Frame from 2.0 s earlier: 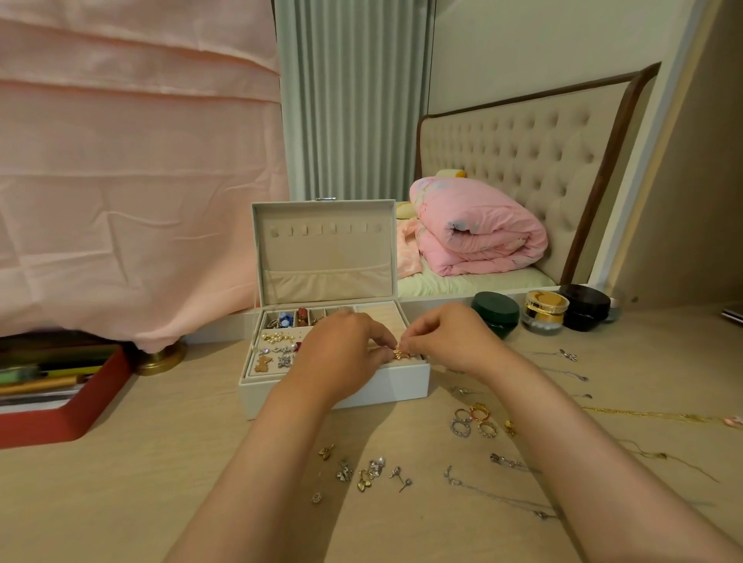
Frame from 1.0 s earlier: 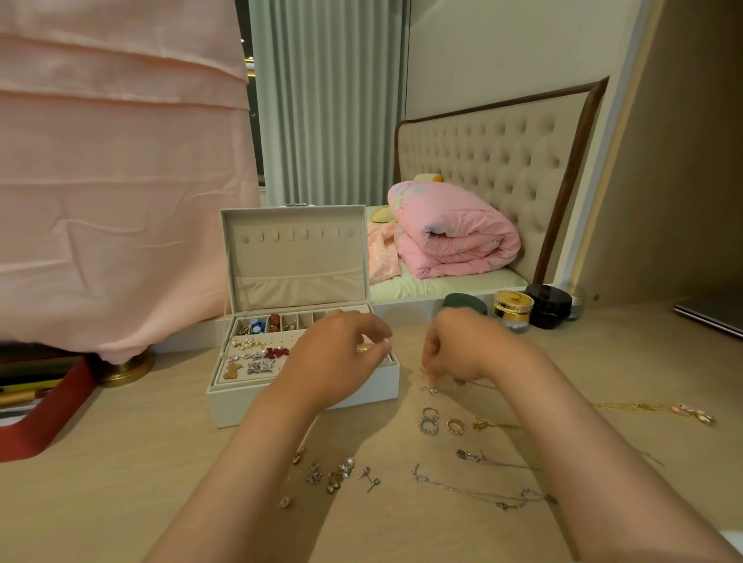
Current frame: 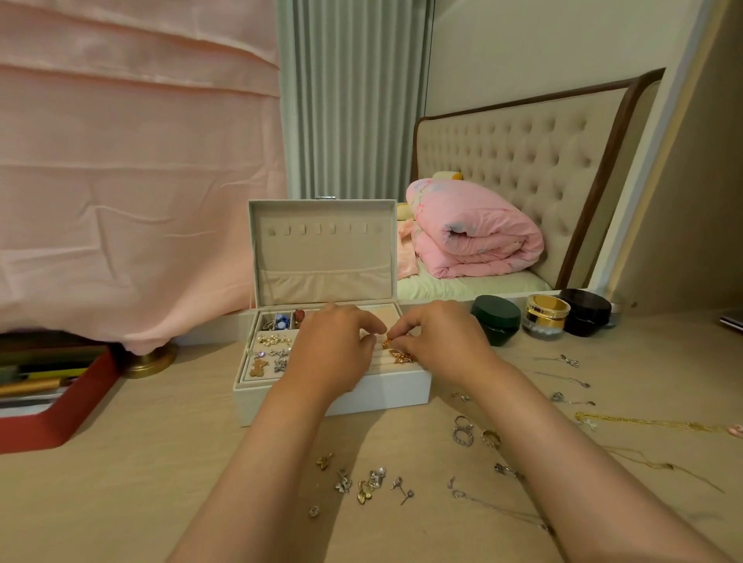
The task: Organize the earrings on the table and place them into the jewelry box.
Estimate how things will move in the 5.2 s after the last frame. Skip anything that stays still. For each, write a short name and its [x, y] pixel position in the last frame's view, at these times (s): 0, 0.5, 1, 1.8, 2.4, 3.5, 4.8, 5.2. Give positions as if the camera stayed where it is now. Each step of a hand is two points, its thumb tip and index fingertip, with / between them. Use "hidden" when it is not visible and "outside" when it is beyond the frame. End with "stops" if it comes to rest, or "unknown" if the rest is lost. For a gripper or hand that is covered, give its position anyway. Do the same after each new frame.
thin silver ring: [463, 423] [463, 423] [465, 423] [415, 313] [381, 334] [384, 331] hidden [384, 335]
left hand: [373, 328]/[386, 321] [391, 339]/[394, 338] [438, 358]/[441, 348] [417, 318]/[414, 311] [370, 325]/[380, 310] [365, 320]/[371, 314] [434, 341]/[436, 342] [435, 412]/[441, 418]
right hand: [391, 340]/[386, 336] [412, 333]/[398, 334] [458, 418]/[456, 405] [415, 315]/[415, 313] [384, 323]/[378, 325] [384, 319]/[378, 316] [445, 387]/[436, 381] [462, 449]/[453, 429]

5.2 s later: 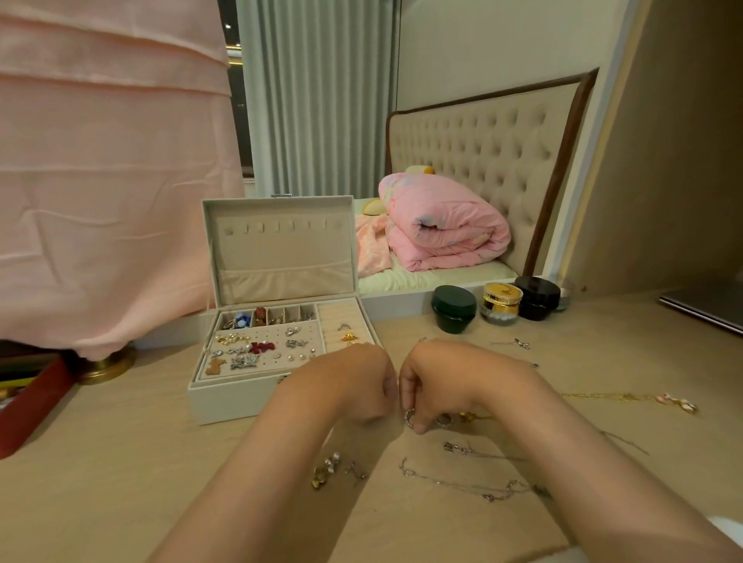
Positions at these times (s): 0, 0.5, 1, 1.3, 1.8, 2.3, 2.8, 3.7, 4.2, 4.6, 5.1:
beaded silver ring: [409, 417] [381, 320] [341, 307] [334, 316] [339, 325] stops
pale gold studded ring: [442, 419] [442, 419] [442, 419] [442, 419] [442, 419] [442, 419] [436, 415] [347, 302] [334, 313] [338, 318] [339, 317]
left hand: [389, 398]/[396, 404] [380, 319]/[380, 319] [316, 303]/[323, 292] [325, 314]/[333, 295] [336, 327]/[343, 307] [365, 310]/[373, 290] [428, 366]/[428, 360] [322, 315]/[328, 298] [329, 322]/[331, 302] [334, 325]/[340, 308] [337, 326]/[341, 308]
right hand: [414, 431]/[406, 413] [379, 323]/[382, 314] [342, 300]/[340, 301] [335, 307]/[332, 309] [346, 306]/[335, 315] [389, 332]/[378, 334] [441, 428]/[434, 412] [349, 296]/[346, 296] [340, 304]/[335, 308] [347, 307]/[334, 309] [358, 306]/[336, 313]

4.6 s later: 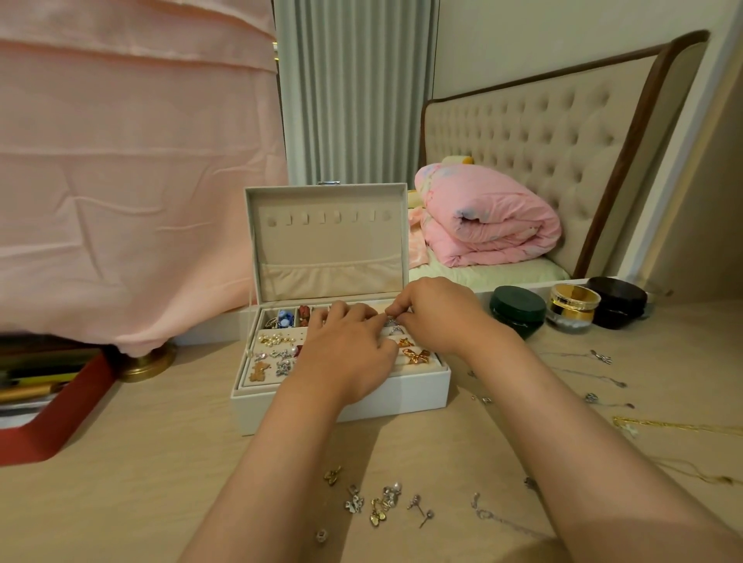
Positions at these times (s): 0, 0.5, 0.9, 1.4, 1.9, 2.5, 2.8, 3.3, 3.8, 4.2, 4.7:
small gold stud earring: [333, 476] [333, 476] [333, 476] [333, 476] [312, 454] [321, 410] [322, 402] [301, 397] [307, 303] [297, 325] [296, 327]
left hand: [388, 330]/[391, 309] [391, 331]/[393, 310] [379, 315]/[380, 303] [294, 449]/[315, 456] [299, 447]/[315, 441] [312, 416]/[309, 410] [310, 419]/[316, 401] [300, 403]/[306, 413] [280, 316]/[292, 311] [278, 336]/[296, 320] [275, 338]/[293, 324]
right hand: [400, 308]/[384, 311] [412, 308]/[387, 315] [384, 315]/[375, 323] [332, 470]/[318, 452] [313, 455]/[307, 455] [312, 407]/[310, 423] [319, 396]/[313, 417] [303, 400]/[281, 394] [309, 304]/[298, 297] [298, 322]/[290, 321] [300, 319]/[295, 326]

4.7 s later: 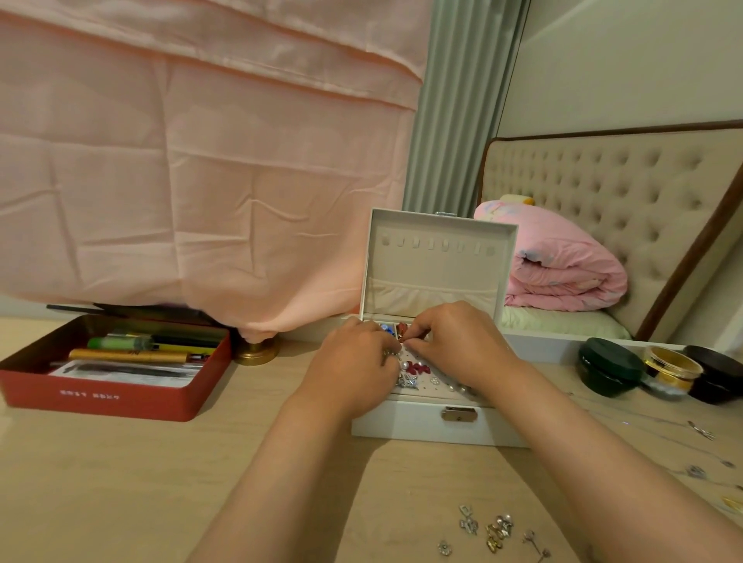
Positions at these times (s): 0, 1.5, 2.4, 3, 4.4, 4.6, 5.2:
silver crystal earring: [503, 525] [506, 528] [510, 405] [511, 412] [446, 352] [448, 353] hidden
left hand: [391, 350]/[402, 339] [477, 498]/[475, 493] [504, 416]/[515, 403] [512, 414]/[520, 426] [439, 350]/[454, 347] [442, 352]/[453, 349] [479, 367]/[482, 372]
right hand: [411, 336]/[403, 341] [511, 531]/[496, 517] [521, 415]/[520, 394] [520, 424]/[513, 404] [451, 351]/[442, 347] [455, 352]/[453, 349] [495, 415]/[488, 413]

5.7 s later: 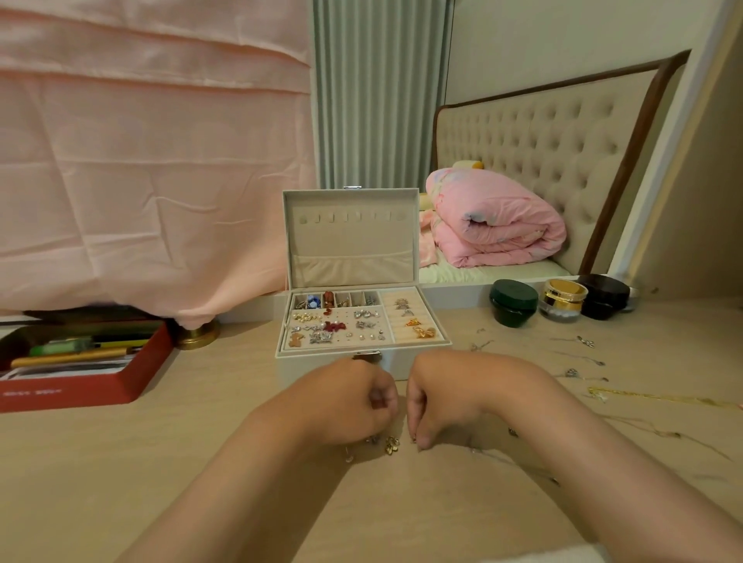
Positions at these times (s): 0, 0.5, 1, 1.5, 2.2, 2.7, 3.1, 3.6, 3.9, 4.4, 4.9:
silver ball stud earring: [414, 440] [405, 376] [389, 339] [387, 334] [333, 330] [330, 339] hidden hidden hidden hidden hidden
gold leaf earring: [392, 442] [392, 442] [392, 442] [392, 442] [392, 442] [392, 442] [392, 442] [392, 442] [389, 440] [384, 350] [385, 350]
left hand: [393, 411]/[398, 415] [405, 383]/[400, 378] [385, 336]/[391, 343] [384, 332]/[393, 340] [312, 329]/[327, 319] [313, 331]/[329, 323] [317, 331]/[330, 323] [372, 411]/[376, 409] [372, 420]/[379, 413] [378, 353]/[382, 359] [382, 351]/[383, 358]
right hand: [416, 448]/[410, 438] [406, 371]/[405, 375] [394, 344]/[385, 327] [392, 336]/[382, 329] [337, 331]/[330, 326] [332, 336]/[323, 336] [350, 320]/[337, 324] [396, 439]/[379, 422] [387, 434]/[378, 431] [383, 346]/[376, 349] [385, 351]/[381, 347]

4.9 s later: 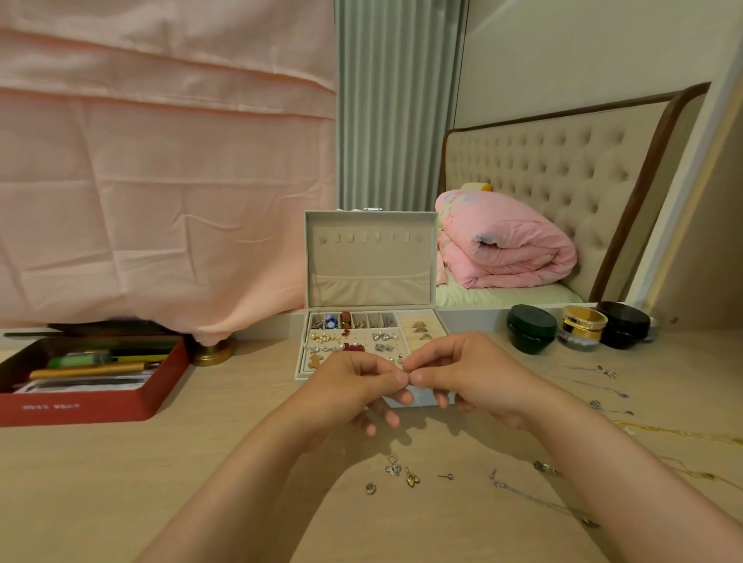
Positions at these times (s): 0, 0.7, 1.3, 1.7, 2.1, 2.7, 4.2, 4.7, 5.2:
gold leaf earring: [407, 376] [405, 362] [363, 333] [362, 340] [364, 339] hidden hidden hidden hidden
gold leaf earring: [412, 478] [412, 478] [412, 478] [412, 478] [412, 478] [413, 480] [411, 375] [389, 345] [355, 323]
left hand: [405, 377]/[406, 385] [401, 367]/[401, 377] [348, 346]/[355, 324] [353, 350]/[358, 327] [354, 350]/[359, 326] [393, 424]/[396, 425] [405, 369]/[408, 374] [384, 340]/[385, 347] [344, 340]/[347, 317]
right hand: [409, 378]/[404, 373] [403, 368]/[401, 365] [369, 330]/[358, 330] [363, 334]/[358, 337] [367, 332]/[362, 340] [410, 491]/[404, 464] [419, 370]/[408, 371] [389, 342]/[389, 336] [358, 318]/[351, 319]

